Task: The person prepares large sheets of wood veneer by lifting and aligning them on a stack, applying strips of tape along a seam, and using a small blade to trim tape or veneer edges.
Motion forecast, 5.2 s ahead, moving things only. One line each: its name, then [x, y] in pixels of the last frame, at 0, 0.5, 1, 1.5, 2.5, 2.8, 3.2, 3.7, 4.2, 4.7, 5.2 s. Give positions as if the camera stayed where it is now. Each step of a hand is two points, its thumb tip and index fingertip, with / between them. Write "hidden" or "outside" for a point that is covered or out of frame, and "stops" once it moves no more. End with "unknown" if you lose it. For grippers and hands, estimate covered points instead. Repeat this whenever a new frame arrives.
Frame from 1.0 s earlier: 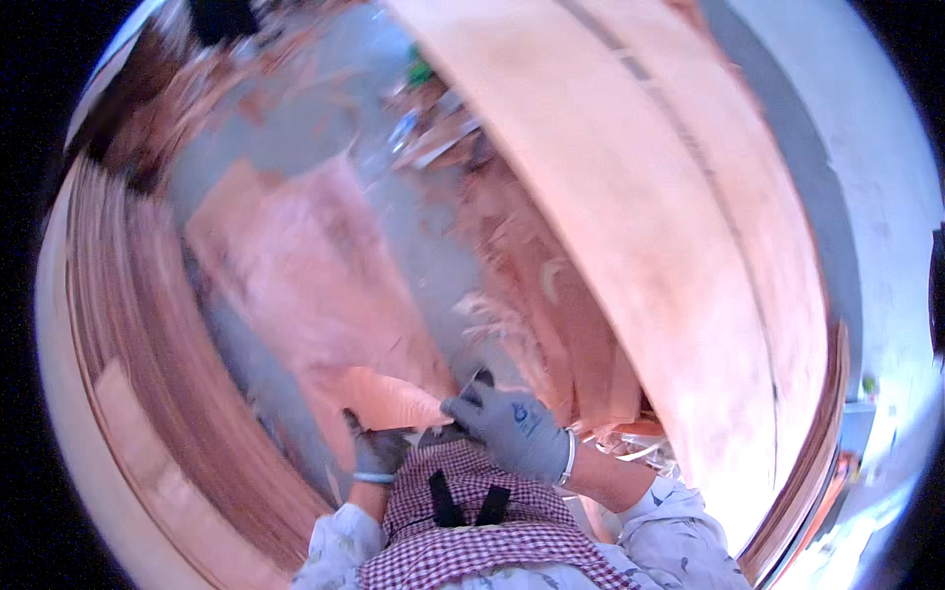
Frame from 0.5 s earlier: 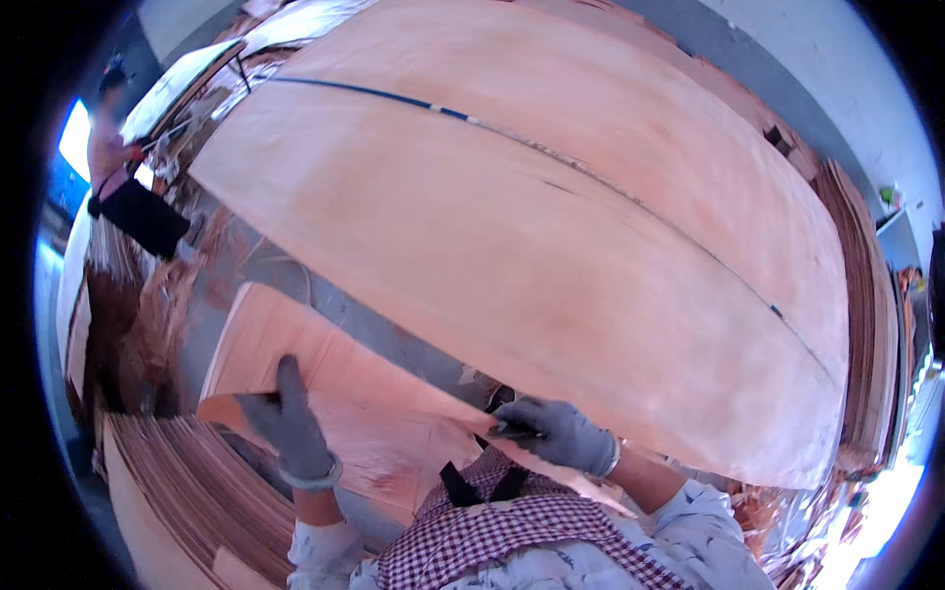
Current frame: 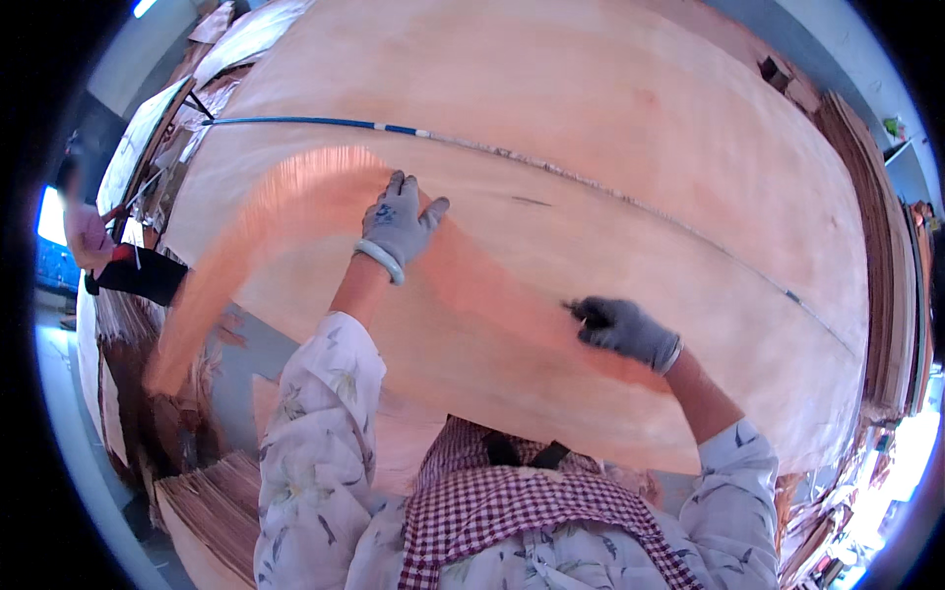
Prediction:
long reddish veneer strip: [369, 199] [385, 177] [406, 171] [409, 178] [414, 176] [416, 176] [416, 176] [420, 173] [416, 173] [278, 206] [229, 253]
small black utility knife: [579, 310] [577, 212] [581, 191] [506, 208] [506, 199] [554, 204] [622, 260] [609, 234] [552, 193] [561, 208] [600, 437]
left hand: [429, 210]/[412, 180] [449, 216]/[448, 180] [473, 204]/[476, 185] [477, 205]/[479, 182] [513, 214]/[482, 180] [512, 213]/[480, 177] [507, 216]/[478, 181] [505, 215]/[497, 169] [495, 209]/[487, 193] [321, 261]/[312, 234] [315, 310]/[330, 286]
right hand: [585, 336]/[580, 318] [580, 230]/[583, 223] [590, 202]/[592, 184] [523, 222]/[533, 221] [534, 202]/[535, 200] [577, 209]/[577, 208] [636, 278]/[637, 272] [615, 250]/[612, 227] [551, 207]/[544, 221] [556, 221]/[549, 227] [597, 453]/[585, 442]

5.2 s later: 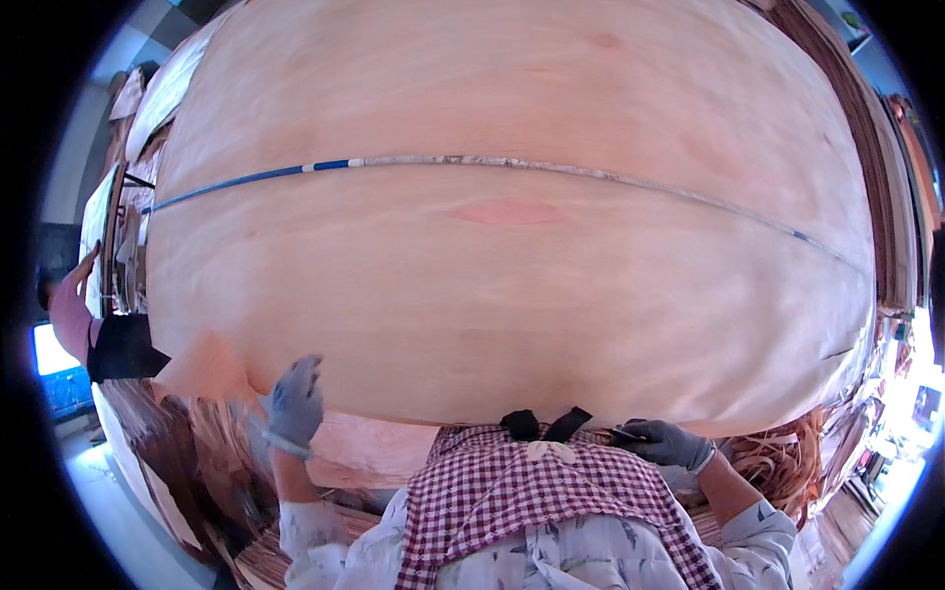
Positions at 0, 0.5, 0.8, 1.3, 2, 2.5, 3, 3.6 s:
small black utility knife: [625, 434] [630, 432] [666, 412] [640, 447] [658, 440] [641, 413] [600, 396] [584, 315]
white tape strip: hidden hidden [620, 463] [620, 463] [637, 450] [612, 383] [578, 346] [559, 334]
left hand: [313, 389]/[317, 360] [533, 382]/[554, 375] [537, 454]/[545, 464] [538, 445]/[548, 458] [537, 434]/[548, 448] [569, 357]/[574, 376] [557, 324]/[561, 323] [542, 314]/[534, 307]
right hand: [624, 452]/[611, 440] [624, 468]/[616, 441] [649, 438]/[649, 434] [628, 467]/[626, 451] [655, 445]/[656, 430] [627, 406]/[628, 384] [601, 396]/[585, 365] [572, 345]/[568, 333]

